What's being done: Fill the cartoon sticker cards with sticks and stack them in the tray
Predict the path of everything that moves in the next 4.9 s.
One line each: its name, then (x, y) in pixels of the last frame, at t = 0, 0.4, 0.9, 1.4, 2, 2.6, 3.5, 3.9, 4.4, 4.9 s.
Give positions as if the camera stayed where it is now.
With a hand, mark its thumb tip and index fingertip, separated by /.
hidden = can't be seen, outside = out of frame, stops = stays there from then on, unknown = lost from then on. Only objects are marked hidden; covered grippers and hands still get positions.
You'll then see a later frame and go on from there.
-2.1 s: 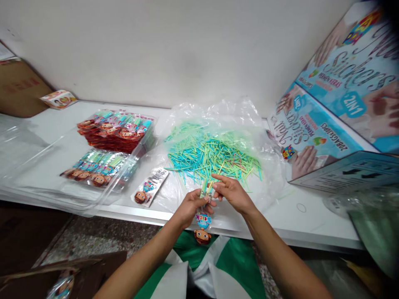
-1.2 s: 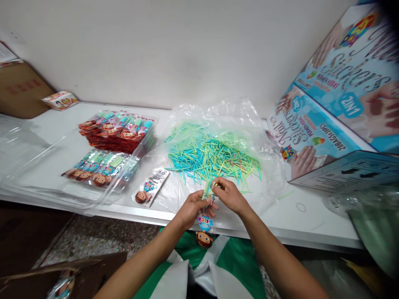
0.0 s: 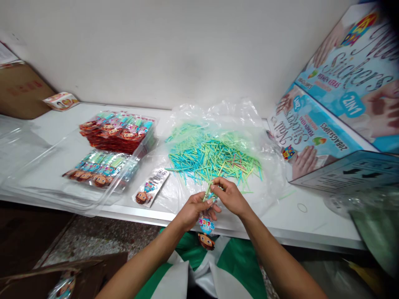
cartoon sticker card packet: (206, 222) (206, 223) (203, 212) (198, 201) (202, 198) (204, 195) (97, 157) hidden hidden hidden
bunch of green and blue sticks: (209, 193) (210, 195) (205, 187) (198, 190) (201, 193) (204, 194) (103, 152) hidden hidden hidden
left hand: (213, 200)/(215, 201) (212, 201)/(214, 203) (207, 194)/(209, 194) (206, 200)/(204, 188) (205, 203)/(203, 187) (202, 200)/(194, 174) (95, 153)/(91, 145) (101, 154)/(102, 147) (157, 179)/(151, 176) (159, 175)/(155, 177)
right hand: (213, 187)/(211, 188) (214, 189)/(209, 187) (210, 190)/(210, 181) (211, 192)/(212, 173) (215, 193)/(205, 186) (217, 190)/(216, 173) (219, 184)/(219, 174) (215, 188)/(213, 181) (215, 193)/(211, 189) (212, 193)/(210, 187)

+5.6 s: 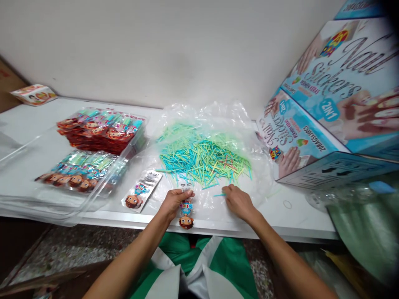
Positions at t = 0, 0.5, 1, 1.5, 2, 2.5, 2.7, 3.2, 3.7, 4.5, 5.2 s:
cartoon sticker card packet: (186, 208) (184, 208) (183, 209) (183, 209) (184, 209) (184, 209) (184, 209) (184, 208) (186, 210) (187, 217) (188, 203)
bunch of green and blue sticks: hidden hidden (216, 167) (220, 165) (214, 175) (213, 176) (216, 174) (216, 180) (208, 187) (199, 193) (197, 199)
left hand: (193, 192)/(193, 193) (191, 193)/(192, 195) (189, 194)/(191, 196) (189, 193)/(191, 196) (190, 194)/(191, 196) (190, 193)/(191, 196) (190, 193)/(191, 195) (188, 193)/(191, 195) (191, 195)/(194, 191) (196, 198)/(199, 200) (195, 201)/(196, 203)
right hand: (228, 196)/(223, 193) (211, 177)/(214, 175) (215, 168)/(217, 167) (217, 166)/(214, 171) (213, 175)/(210, 175) (212, 176)/(208, 175) (215, 174)/(210, 174) (215, 180)/(212, 180) (206, 188)/(204, 191) (199, 196)/(201, 198) (200, 205)/(194, 191)

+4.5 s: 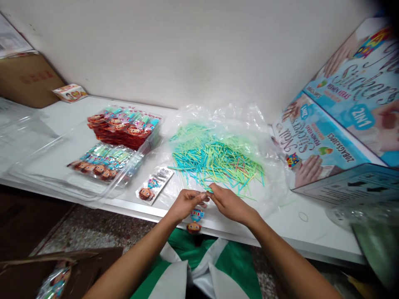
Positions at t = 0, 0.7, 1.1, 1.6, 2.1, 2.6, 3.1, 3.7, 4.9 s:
cartoon sticker card packet: (197, 213) (198, 201) (201, 201) (201, 199) (201, 202) (195, 215) (195, 215) (199, 211) (206, 203)
bunch of green and blue sticks: (210, 192) (208, 198) (207, 200) (213, 199) (209, 197) (210, 197) (212, 197) (213, 190) (210, 200)
right hand: (210, 195)/(211, 197) (211, 204)/(205, 190) (214, 206)/(205, 184) (216, 203)/(210, 182) (214, 204)/(207, 189) (213, 201)/(207, 186) (213, 205)/(206, 187) (213, 195)/(215, 198) (219, 207)/(207, 184)

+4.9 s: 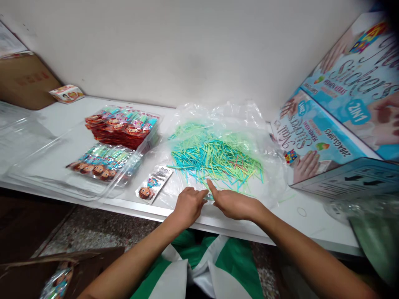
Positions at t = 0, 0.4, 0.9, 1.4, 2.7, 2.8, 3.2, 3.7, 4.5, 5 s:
cartoon sticker card packet: (205, 200) (206, 206) (200, 217) (202, 219) (203, 224) (203, 223) (203, 225) (202, 224) (199, 203) (201, 194)
bunch of green and blue sticks: (209, 198) (211, 198) (204, 191) (205, 192) (209, 198) (208, 198) (209, 199) (209, 200) (200, 193) (201, 192)
left hand: (205, 201)/(208, 197) (213, 202)/(213, 209) (210, 196)/(210, 201) (210, 196)/(211, 201) (212, 199)/(214, 206) (212, 199)/(214, 206) (212, 201)/(215, 207) (212, 201)/(214, 206) (206, 200)/(207, 191) (206, 202)/(206, 191)
right hand: (218, 204)/(206, 182) (210, 196)/(201, 180) (210, 185)/(208, 188) (213, 191)/(210, 190) (212, 191)/(209, 186) (211, 190)/(209, 189) (213, 192)/(210, 192) (211, 190)/(211, 194) (210, 193)/(207, 177) (213, 191)/(209, 176)

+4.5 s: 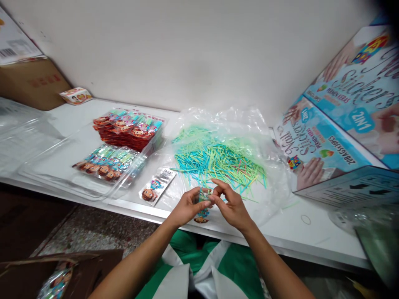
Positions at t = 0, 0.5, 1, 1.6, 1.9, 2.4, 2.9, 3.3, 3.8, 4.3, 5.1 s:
cartoon sticker card packet: (203, 206) (205, 197) (202, 193) (106, 152) (104, 162) hidden hidden hidden hidden hidden hidden
cartoon sticker card packet: (158, 185) (158, 185) (158, 185) (158, 185) (158, 185) (160, 184) (156, 183) (152, 182) (192, 206) stops
bunch of green and blue sticks: (204, 196) (205, 196) (201, 191) (113, 147) hidden hidden hidden hidden hidden hidden hidden
left hand: (211, 203)/(211, 195) (210, 205)/(210, 195) (199, 196)/(200, 196) (113, 153)/(105, 144) (114, 149)/(111, 144) (162, 179)/(155, 176) unknown
right hand: (214, 197)/(212, 181) (217, 194)/(214, 180) (220, 188)/(216, 178) (223, 189)/(220, 182) (222, 189)/(218, 184) (223, 193)/(218, 189) (230, 199)/(227, 197) (236, 201)/(233, 195) (223, 185)/(224, 184) (213, 188)/(216, 178) (228, 175)/(229, 176)

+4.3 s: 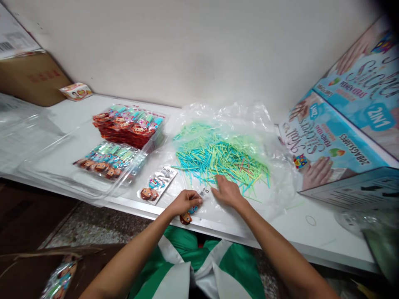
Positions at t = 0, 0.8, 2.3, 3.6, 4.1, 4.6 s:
cartoon sticker card packet: (193, 207) (193, 207) (195, 207) (196, 206) (199, 209) (204, 208)
bunch of green and blue sticks: hidden (232, 173) (231, 185) (233, 183) (231, 186) (232, 186)
left hand: (203, 201)/(201, 204) (204, 201)/(201, 204) (203, 200)/(202, 203) (203, 198)/(203, 197) stops
right hand: (215, 187)/(219, 177) (231, 174)/(232, 175) (228, 185)/(226, 184) (231, 183)/(228, 181) (228, 187)/(225, 186) (230, 186)/(226, 185)

